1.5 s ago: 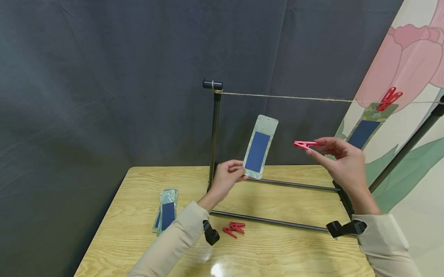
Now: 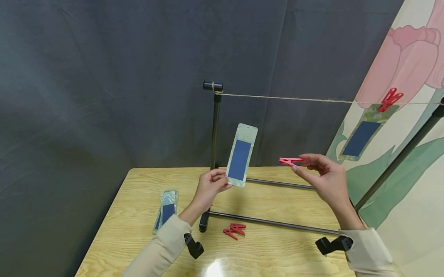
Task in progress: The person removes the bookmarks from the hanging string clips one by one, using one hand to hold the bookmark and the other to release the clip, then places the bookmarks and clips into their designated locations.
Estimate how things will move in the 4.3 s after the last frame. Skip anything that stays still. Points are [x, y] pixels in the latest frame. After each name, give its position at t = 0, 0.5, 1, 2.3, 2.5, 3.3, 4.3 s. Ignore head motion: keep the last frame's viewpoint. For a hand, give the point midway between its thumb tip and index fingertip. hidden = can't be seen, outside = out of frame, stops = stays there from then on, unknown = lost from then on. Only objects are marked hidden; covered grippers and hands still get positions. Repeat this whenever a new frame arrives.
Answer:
blue bookmark with pale green border: [241, 155] [237, 158] [231, 160] [218, 167] [217, 168] [207, 174] [195, 182]
red clothespin: [290, 162] [286, 165] [280, 173] [268, 187] [267, 189] [261, 195] [254, 205]
left hand: [234, 176] [230, 179] [224, 181] [213, 188] [212, 190] [202, 196] [191, 204]
right hand: [302, 163] [299, 167] [293, 174] [281, 189] [279, 190] [273, 197] [266, 206]

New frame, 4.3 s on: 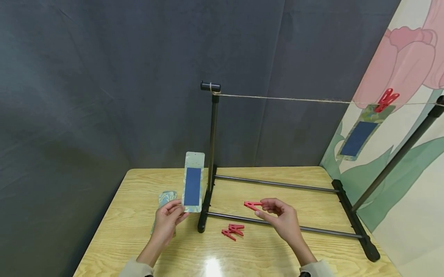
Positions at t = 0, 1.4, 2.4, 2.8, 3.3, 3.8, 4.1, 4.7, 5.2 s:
blue bookmark with pale green border: [193, 182] [180, 198] [174, 206] [173, 207] [170, 210] [169, 212] [168, 214] stops
red clothespin: [253, 205] [244, 220] [240, 223] [239, 225] stops
left hand: [189, 205] [177, 220] [172, 226] [171, 227] [166, 230] [165, 231] [165, 232] stops
right hand: [264, 206] [253, 222] [248, 225] [247, 226] stops

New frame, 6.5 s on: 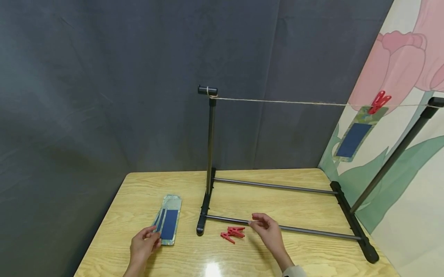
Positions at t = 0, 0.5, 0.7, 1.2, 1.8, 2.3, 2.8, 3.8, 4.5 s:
left hand: [163, 231] [170, 224] [173, 221] [181, 212] [190, 201] [198, 193] [207, 186] [225, 173] [237, 165]
right hand: [255, 218] [260, 212] [262, 210] [265, 204] [267, 197] [271, 190] [274, 184] [290, 164] [304, 149]

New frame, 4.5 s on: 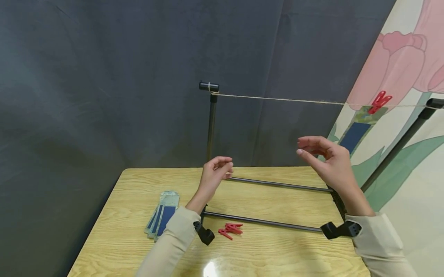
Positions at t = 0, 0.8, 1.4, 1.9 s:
left hand: [237, 163] [252, 154] [265, 154] [274, 153]
right hand: [305, 148] [323, 125] [341, 111] [353, 103]

